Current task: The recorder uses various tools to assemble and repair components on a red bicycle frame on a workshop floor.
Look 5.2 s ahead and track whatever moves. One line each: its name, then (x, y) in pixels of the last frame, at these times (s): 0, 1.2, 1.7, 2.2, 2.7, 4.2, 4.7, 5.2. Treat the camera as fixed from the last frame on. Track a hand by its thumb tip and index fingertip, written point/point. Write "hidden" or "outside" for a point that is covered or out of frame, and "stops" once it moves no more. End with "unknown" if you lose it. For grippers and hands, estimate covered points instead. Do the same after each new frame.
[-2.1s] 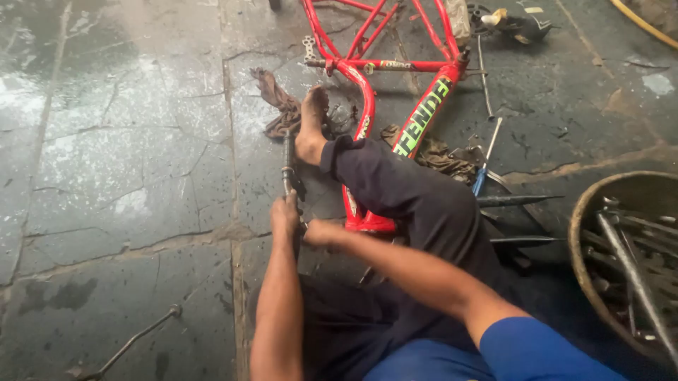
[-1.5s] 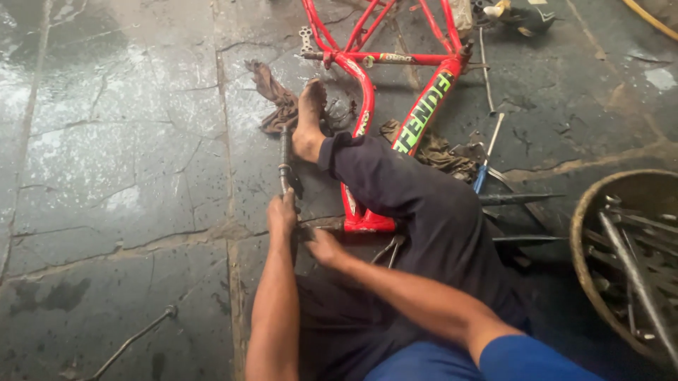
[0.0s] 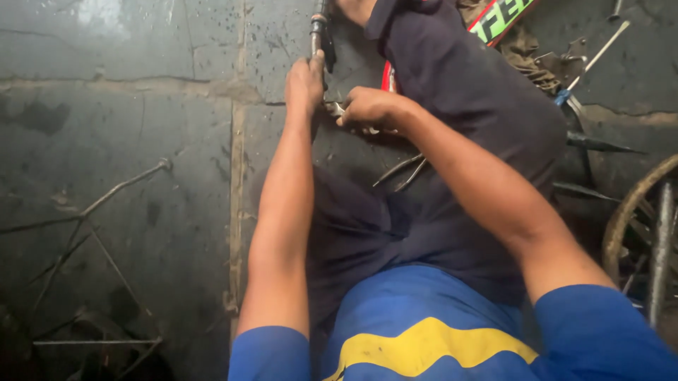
small silver open-end wrench: (343, 113) (347, 123) (351, 113) (354, 119) (326, 132) (329, 102) (344, 112) (349, 108)
left hand: (319, 50)/(314, 71) (318, 57)/(312, 75) (317, 60)/(314, 81) (322, 62)/(320, 81) (311, 70)/(308, 89) (318, 58)/(307, 74) stops
right hand: (339, 122)/(345, 127) (336, 122)/(339, 128) (340, 112)/(341, 117) (342, 126)/(347, 134) (317, 140)/(320, 122) (322, 102)/(321, 100) (332, 128)/(341, 129) (327, 114)/(326, 125)

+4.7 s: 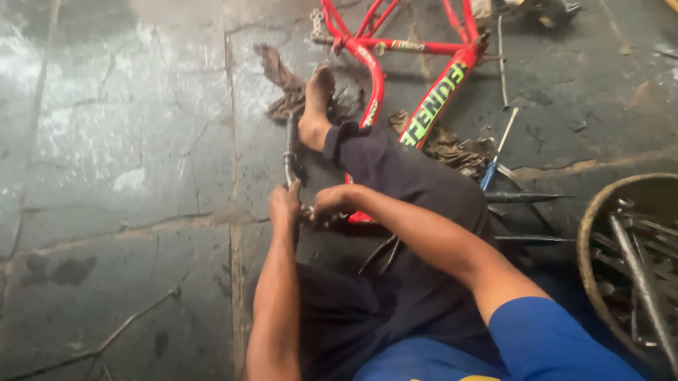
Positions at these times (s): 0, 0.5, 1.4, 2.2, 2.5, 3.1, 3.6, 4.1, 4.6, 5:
small silver open-end wrench: (324, 215) (329, 211) (313, 209) (318, 227) (328, 232) (338, 226) (330, 218) (327, 217) (328, 220) (322, 227)
left hand: (298, 180)/(290, 193) (299, 178)/(292, 190) (296, 171)/(288, 183) (304, 181)/(297, 193) (302, 182)/(297, 196) (326, 183)/(318, 195) (321, 181)/(315, 194) (321, 178)/(315, 192) (321, 179)/(315, 192) (311, 180)/(297, 194)
right hand: (316, 229)/(324, 228) (311, 219)/(312, 228) (312, 217)/(308, 216) (319, 230)/(318, 225) (315, 232)/(313, 234) (334, 233)/(336, 225) (329, 229)/(332, 235) (320, 241)/(322, 245) (329, 230)/(336, 228) (314, 233)/(317, 237)

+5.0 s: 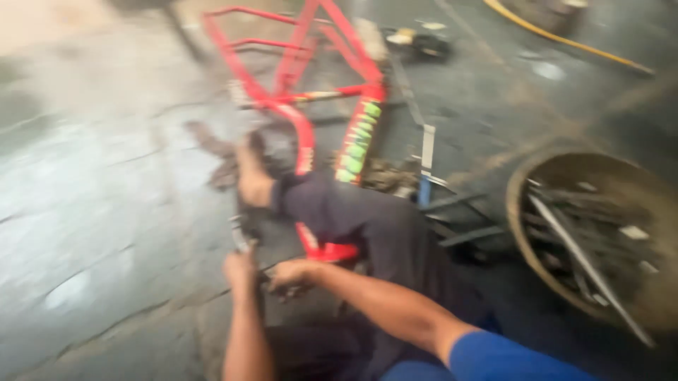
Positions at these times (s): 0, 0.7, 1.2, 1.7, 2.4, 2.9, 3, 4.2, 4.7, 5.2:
small silver open-end wrench: (278, 284) (273, 280) (279, 273) (288, 280) (281, 258) (284, 269) (289, 284) (285, 280) (288, 271) (277, 304)
left hand: (255, 241)/(245, 259) (251, 240)/(242, 254) (247, 249)/(240, 263) (244, 252)/(244, 265) (245, 247)/(244, 260) (251, 250)/(247, 264) (251, 251)/(247, 266) (246, 252)/(243, 265) stops
right hand: (271, 291)/(275, 294) (272, 288)/(274, 280) (280, 283)/(284, 283) (278, 285)/(285, 289) (270, 272)/(279, 274) (279, 282)/(284, 282) (289, 296)/(290, 297) (281, 286)/(280, 291) (279, 277)/(282, 289) (274, 309)/(271, 306)

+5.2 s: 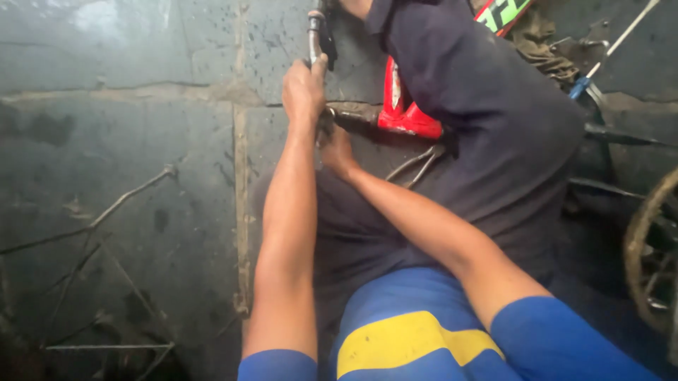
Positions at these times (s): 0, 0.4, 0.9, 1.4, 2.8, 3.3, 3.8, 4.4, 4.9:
small silver open-end wrench: (327, 127) (353, 115) (351, 105) (351, 102) (346, 106) (339, 103) (340, 113) (344, 104) (351, 116)
left hand: (323, 55)/(311, 71) (321, 56)/(311, 72) (321, 51)/(312, 67) (317, 52)/(308, 68) (317, 52)/(310, 67) (317, 61)/(304, 73) (324, 50)/(311, 71) (333, 46)/(324, 67) (332, 52)/(326, 70)
right hand: (322, 130)/(320, 125) (346, 114)/(347, 111) (341, 107)/(342, 114) (339, 106)/(342, 114) (342, 104)/(331, 107) (337, 107)/(330, 109) (335, 119)/(334, 111) (342, 105)/(349, 112) (338, 123)/(336, 126)

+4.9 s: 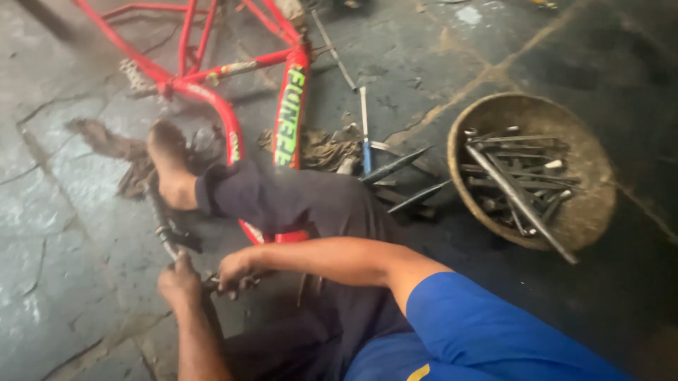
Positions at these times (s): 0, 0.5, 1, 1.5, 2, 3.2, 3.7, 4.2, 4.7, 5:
small silver open-end wrench: (230, 280) (226, 301) (223, 295) (228, 291) (219, 291) (222, 280) (219, 294) (219, 288) (226, 287) (219, 274)
left hand: (184, 253)/(189, 266) (184, 267)/(185, 282) (176, 262)/(175, 280) (173, 260)/(172, 277) (174, 258)/(173, 275) (168, 258)/(169, 274) (171, 258)/(171, 276) (162, 257)/(162, 273) (169, 258)/(160, 266) (181, 256)/(165, 267)
right hand: (223, 293)/(224, 297) (224, 307)/(219, 312) (218, 303)/(207, 294) (223, 294)/(222, 279) (218, 299)/(220, 296) (219, 289)/(215, 291) (214, 307)/(207, 303) (217, 292)/(225, 278) (211, 289)/(201, 294) (205, 279)/(209, 282)

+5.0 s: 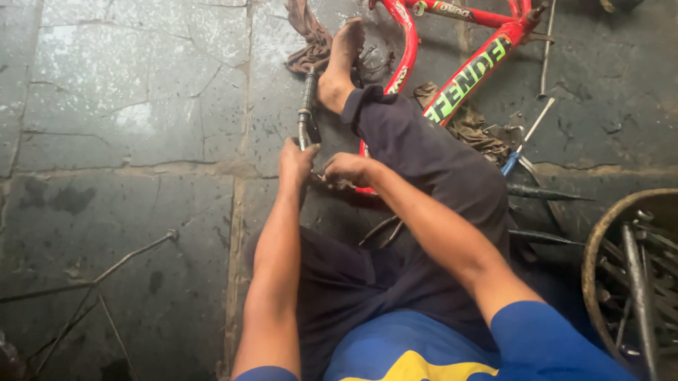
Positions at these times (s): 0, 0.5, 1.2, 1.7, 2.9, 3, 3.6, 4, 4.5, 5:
small silver open-end wrench: (334, 180) (333, 187) (332, 183) (331, 182) (328, 191) (315, 201) (326, 187) (330, 171) (328, 172) (312, 171)
left hand: (319, 146)/(303, 145) (319, 142)/(300, 143) (315, 143)/(299, 149) (309, 139)/(303, 150) (312, 144)/(301, 153) (312, 143)/(300, 152) (308, 140)/(296, 150) (310, 132)/(303, 143) stops
right hand: (323, 176)/(323, 180) (327, 186)/(321, 180) (335, 184)/(337, 192) (332, 182)/(331, 183) (327, 197)/(325, 187) (313, 209)/(314, 197) (317, 185)/(328, 184) (326, 175)/(329, 177) (311, 167)/(313, 167) (306, 176)/(305, 172)

